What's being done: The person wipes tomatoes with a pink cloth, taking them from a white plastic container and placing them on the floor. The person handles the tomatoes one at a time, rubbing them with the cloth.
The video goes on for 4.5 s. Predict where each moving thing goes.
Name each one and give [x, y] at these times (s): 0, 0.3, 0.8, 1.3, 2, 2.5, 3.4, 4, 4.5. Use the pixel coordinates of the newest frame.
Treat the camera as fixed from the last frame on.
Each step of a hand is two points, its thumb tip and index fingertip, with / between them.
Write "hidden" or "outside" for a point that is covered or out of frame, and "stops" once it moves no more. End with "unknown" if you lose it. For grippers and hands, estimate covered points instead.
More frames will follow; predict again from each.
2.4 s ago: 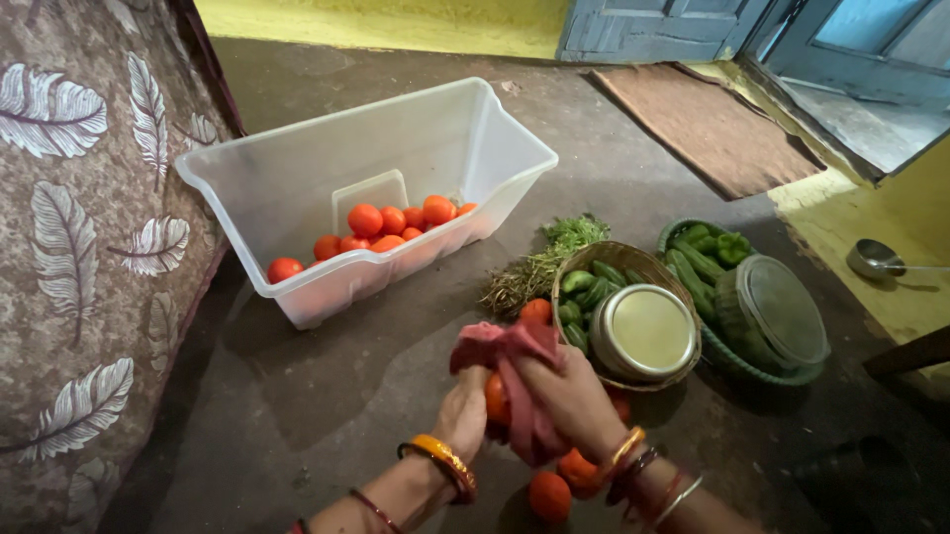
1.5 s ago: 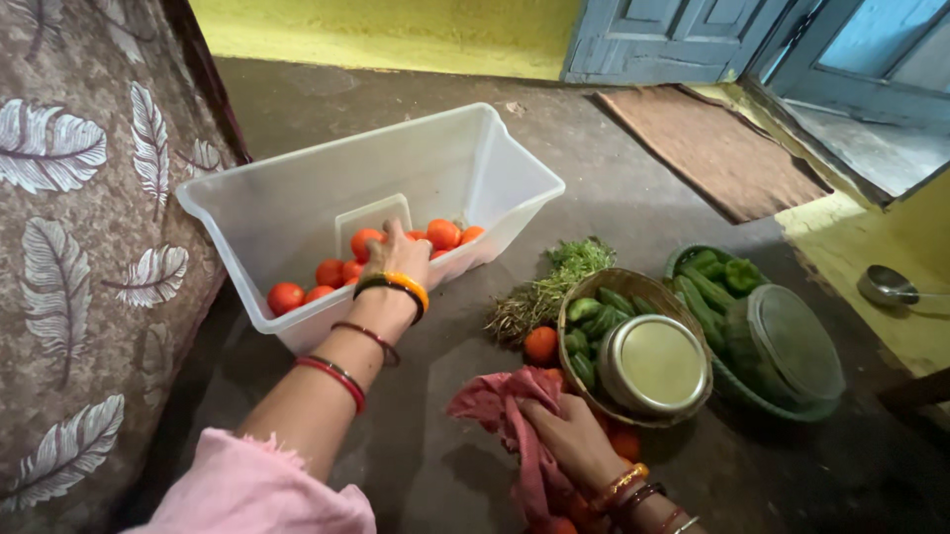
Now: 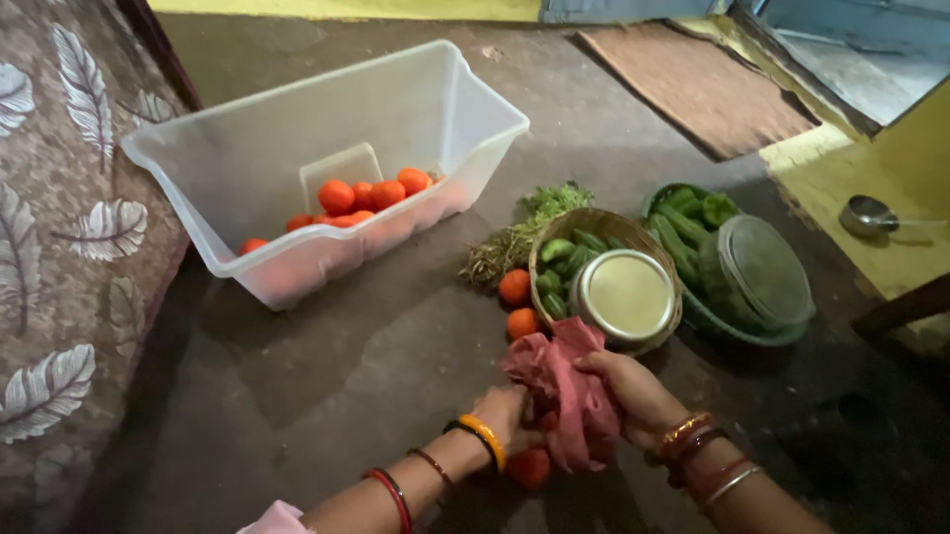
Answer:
pink cloth: [567, 389] [589, 416] [577, 393] [434, 403] [472, 354] [506, 368] [514, 374] [504, 373] [494, 368]
red tomato: [528, 466] [538, 467] [499, 398] [489, 397] [470, 397] [505, 405] [499, 406] [489, 401] hidden
left hand: [543, 443]/[525, 415] [548, 485]/[538, 435] [518, 393]/[503, 376] [478, 360]/[511, 360] [460, 374]/[490, 366] [481, 379]/[512, 369] [476, 375]/[510, 368] [477, 377]/[500, 369] [481, 389]/[472, 358]
right hand: [582, 360]/[560, 361] [600, 389]/[574, 389] [604, 364]/[575, 369] [474, 444]/[451, 405] [471, 397]/[465, 361] [516, 359]/[490, 370] [508, 359]/[488, 358] [492, 366]/[475, 349] [495, 411]/[490, 358]

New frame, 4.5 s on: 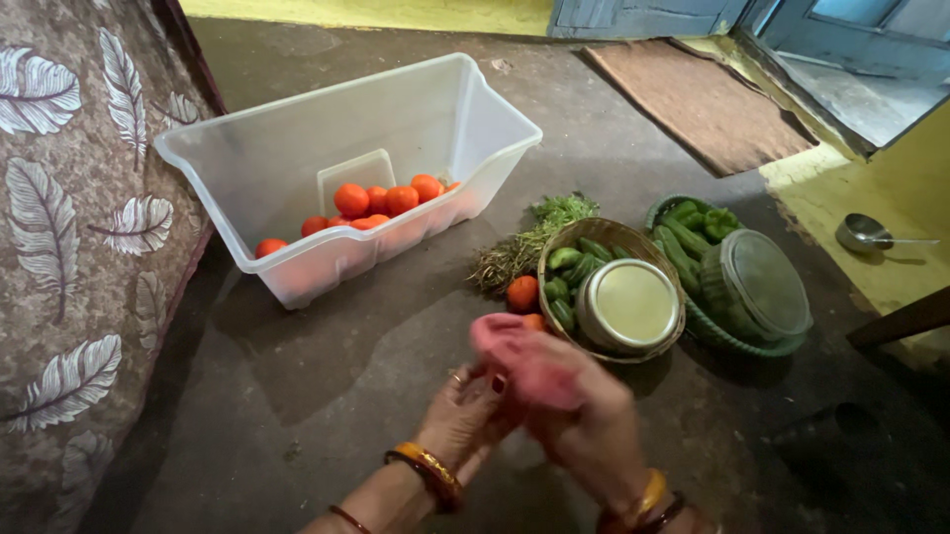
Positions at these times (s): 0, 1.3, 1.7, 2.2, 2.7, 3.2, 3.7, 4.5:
pink cloth: [527, 363] [507, 384] [493, 395] [511, 386] [538, 369] [489, 391] [487, 397] [482, 400]
left hand: [509, 384]/[498, 356] [493, 383]/[496, 360] [489, 388]/[496, 371] [490, 383]/[495, 367] [474, 374]/[498, 360] stops
right hand: [527, 404]/[523, 354] [519, 398]/[499, 356] [527, 413]/[496, 368] [522, 404]/[515, 364] [538, 371]/[520, 354] [518, 431]/[500, 381] [513, 445]/[497, 401] [516, 445]/[491, 398]

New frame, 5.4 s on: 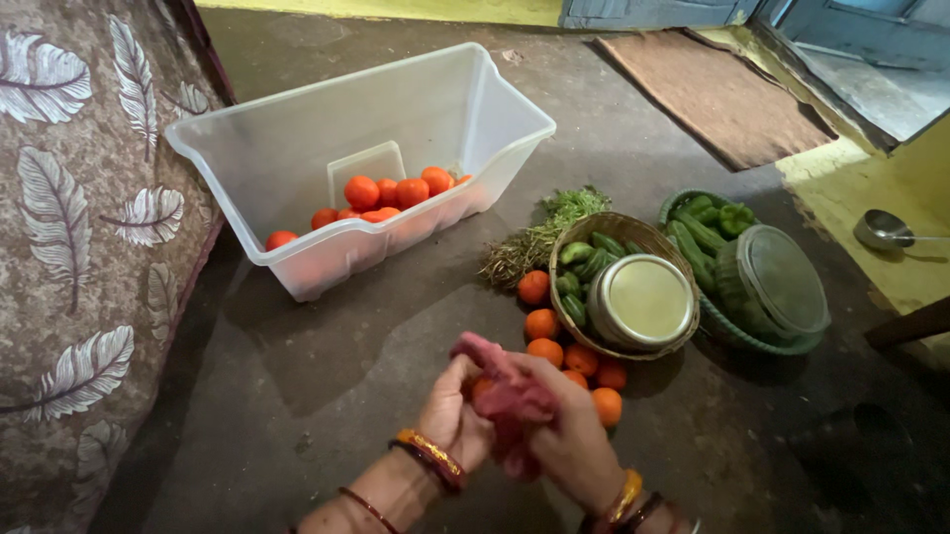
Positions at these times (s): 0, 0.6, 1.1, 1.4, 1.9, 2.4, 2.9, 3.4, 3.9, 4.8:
pink cloth: [508, 396] [482, 401] [516, 370] [506, 387] [486, 384] [525, 385] [524, 385] [495, 388] [537, 390] [530, 403]
red tomato: [484, 390] [484, 393] [484, 394] [486, 391] [491, 386] [497, 380] [497, 378] [497, 376] [497, 374] [506, 376]
left hand: [480, 357]/[503, 354] [478, 334]/[518, 354] [468, 364]/[491, 361] [480, 365]/[503, 363] [481, 367]/[500, 361] [472, 354]/[500, 357] [488, 366]/[504, 361] [488, 374]/[511, 362] [468, 362]/[497, 355] [503, 390]/[505, 352]
right hand: [513, 413]/[497, 367] [496, 441]/[480, 382] [519, 396]/[505, 351] [509, 393]/[492, 356] [501, 417]/[487, 365] [516, 382]/[497, 348] [512, 394]/[503, 349] [493, 417]/[493, 359] [546, 348]/[533, 350] [531, 362]/[513, 352]

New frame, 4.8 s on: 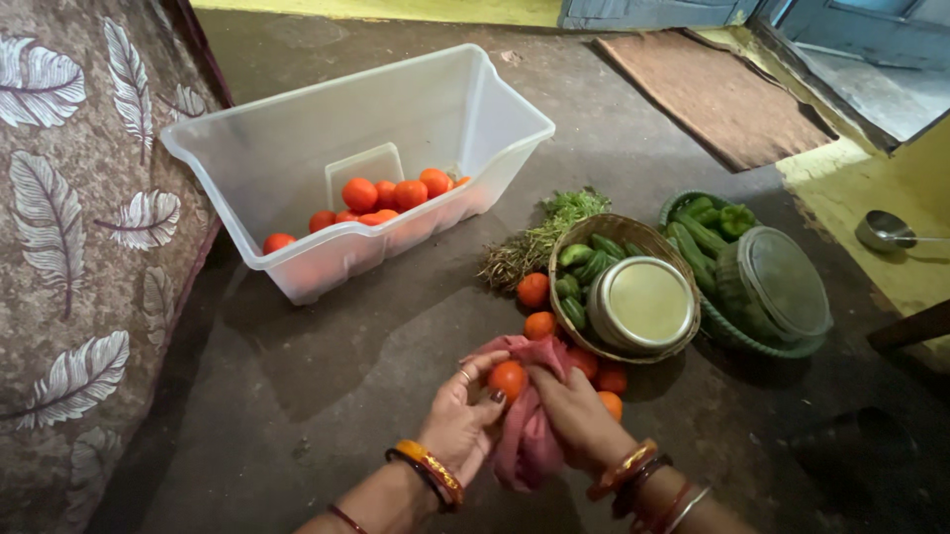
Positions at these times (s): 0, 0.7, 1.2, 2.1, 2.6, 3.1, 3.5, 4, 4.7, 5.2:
pink cloth: [530, 408] [482, 402] [525, 393] [521, 376] [518, 387] [524, 377] [538, 378] [555, 385] [587, 385] [647, 377]
red tomato: [506, 381] [502, 380] [500, 379] [480, 390] [486, 349] [407, 183] hidden hidden hidden [364, 212]
left hand: [502, 395]/[504, 357] [491, 391]/[500, 364] [491, 385]/[500, 373] [466, 359]/[501, 364] [483, 330]/[487, 315] [408, 218]/[432, 191] [421, 202]/[414, 194] [409, 190]/[402, 167] [406, 210]/[409, 193] [510, 344]/[521, 333]
right hand: [531, 367]/[513, 357] [492, 439]/[474, 370] [535, 356]/[518, 345] [516, 351]/[493, 352] [516, 356]/[507, 329] [532, 336]/[514, 334] [548, 334]/[528, 334] [567, 355]/[551, 346] [609, 338]/[597, 324] [678, 345]/[662, 324]

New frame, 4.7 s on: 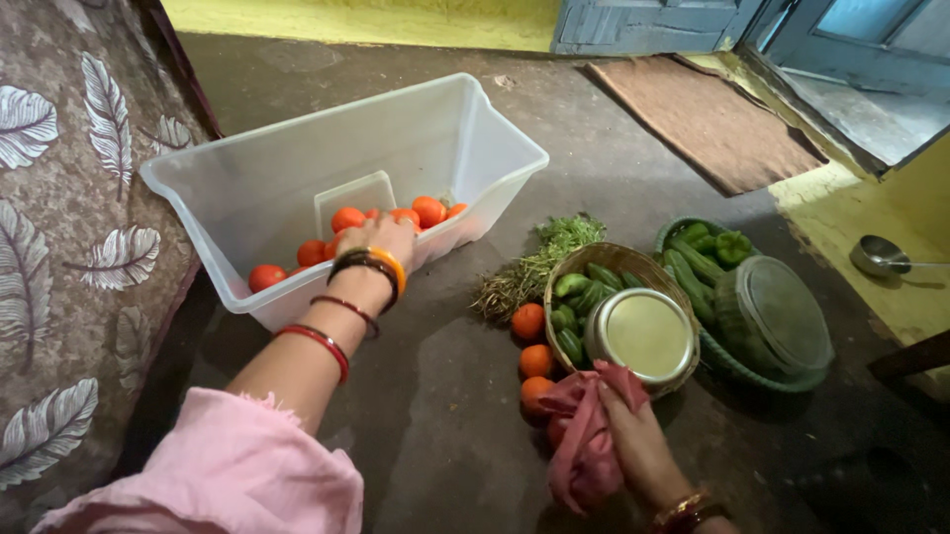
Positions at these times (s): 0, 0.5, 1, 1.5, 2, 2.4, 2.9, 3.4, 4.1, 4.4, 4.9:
pink cloth: [589, 433] [651, 426] [659, 446] [647, 436] [614, 428] [531, 454] [578, 425] [517, 444] [497, 434] [528, 429] [539, 427]
red tomato: [613, 509] [613, 509] [635, 520] [606, 516] [605, 508] outside outside outside outside outside outside
left hand: [399, 249]/[402, 230] [508, 391]/[519, 378] [601, 479]/[592, 445] [575, 507]/[576, 451] [553, 419]/[571, 425] [544, 433]/[563, 434] [498, 411]/[545, 417] [513, 441]/[529, 437] [503, 412]/[533, 402] stops
right hand: [611, 384]/[598, 367] [684, 394]/[665, 369] [696, 416]/[655, 401] [679, 419]/[646, 404] [633, 436]/[626, 405] [554, 483]/[551, 427] [592, 412]/[570, 410] [540, 473]/[513, 418] [538, 453]/[515, 400] [544, 437]/[520, 401] [541, 423]/[523, 395]

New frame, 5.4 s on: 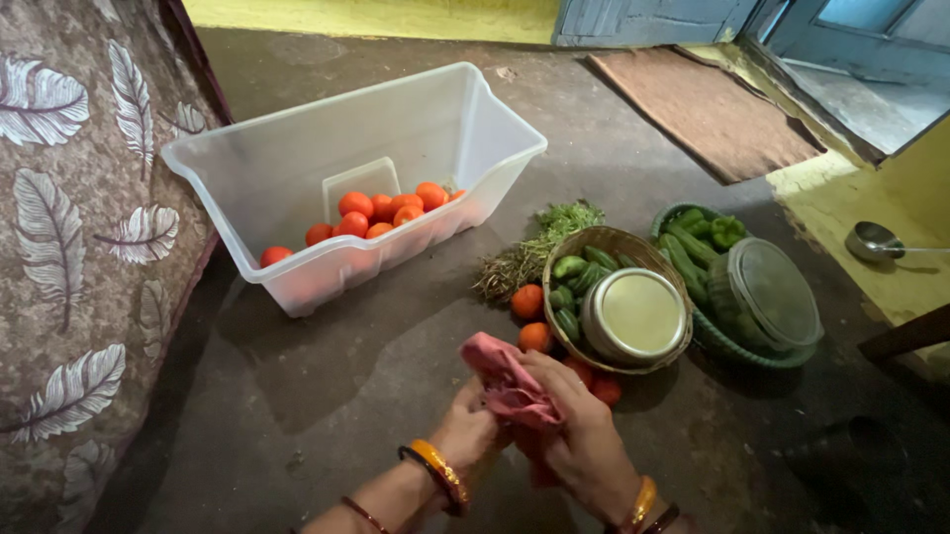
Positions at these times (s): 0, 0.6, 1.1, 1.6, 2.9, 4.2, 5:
pink cloth: [514, 392] [521, 387] [548, 393] [527, 382] [548, 379] [540, 388] [538, 400]
red tomato: hidden hidden [524, 389] hidden [522, 377] [515, 392] [507, 403]
left hand: [517, 397]/[518, 368] [509, 387]/[524, 368] [501, 381]/[512, 370] [514, 390]/[517, 367] [515, 379]/[518, 367] [524, 400]/[527, 368] [490, 370]/[522, 366]
right hand: [540, 413]/[523, 367] [527, 409]/[530, 350] [557, 373]/[533, 368] [520, 411]/[518, 360] [557, 372]/[553, 342] [537, 386]/[523, 348] [541, 393]/[531, 376]

